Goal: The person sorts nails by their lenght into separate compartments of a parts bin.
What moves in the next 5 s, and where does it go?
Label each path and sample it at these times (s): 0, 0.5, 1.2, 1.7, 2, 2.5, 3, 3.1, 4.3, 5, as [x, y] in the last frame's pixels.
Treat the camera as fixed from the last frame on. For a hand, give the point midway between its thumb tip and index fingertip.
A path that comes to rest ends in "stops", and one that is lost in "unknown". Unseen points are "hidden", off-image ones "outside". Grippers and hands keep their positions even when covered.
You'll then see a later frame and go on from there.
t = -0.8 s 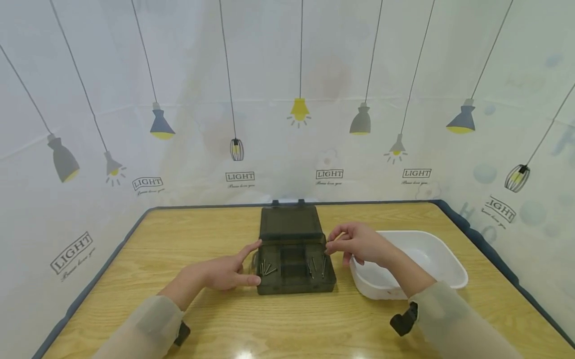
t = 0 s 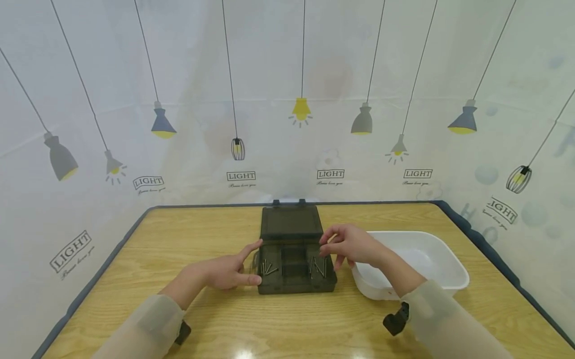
metal nail: [363, 254] [363, 254] [363, 254] [363, 254] [363, 255] [368, 261] [370, 260] [370, 260] [365, 252] [326, 253]
right hand: [321, 244] [339, 237] [362, 241] [360, 257] [360, 257] [361, 260] [362, 263] [362, 263] [358, 249] [324, 237]

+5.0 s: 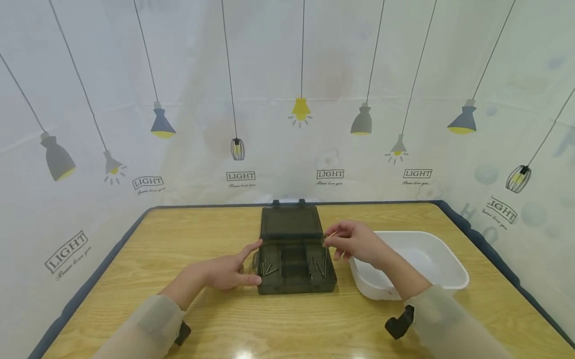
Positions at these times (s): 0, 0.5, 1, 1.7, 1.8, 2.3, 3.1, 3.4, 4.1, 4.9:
white plastic tray: [408, 264] [408, 264] [428, 267] stops
metal nail: [326, 253] [313, 252] hidden hidden hidden hidden hidden hidden hidden hidden
left hand: [264, 255] [264, 255] [264, 255] [265, 221] [265, 221] [263, 225] [262, 216] [261, 214] [261, 216] [262, 249]
right hand: [324, 237] [314, 238] [325, 241] [323, 221] [322, 223] [320, 227] [321, 219] [320, 216] [325, 217] [330, 244]

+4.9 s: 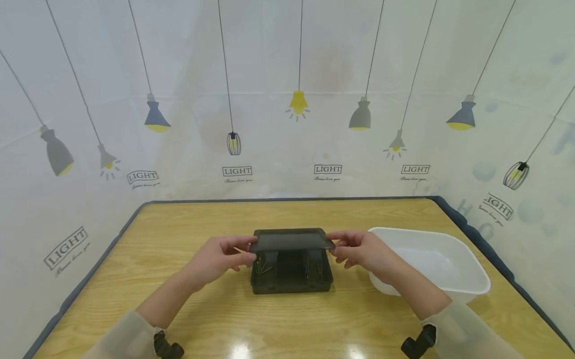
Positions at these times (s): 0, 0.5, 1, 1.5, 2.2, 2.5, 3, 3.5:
left hand: [259, 245] [260, 257] [261, 264] [260, 266] [271, 254] [282, 265] [282, 270] unknown
right hand: [327, 240] [324, 258] [324, 264] [322, 265] [311, 255] [303, 266] [302, 270] [302, 270]

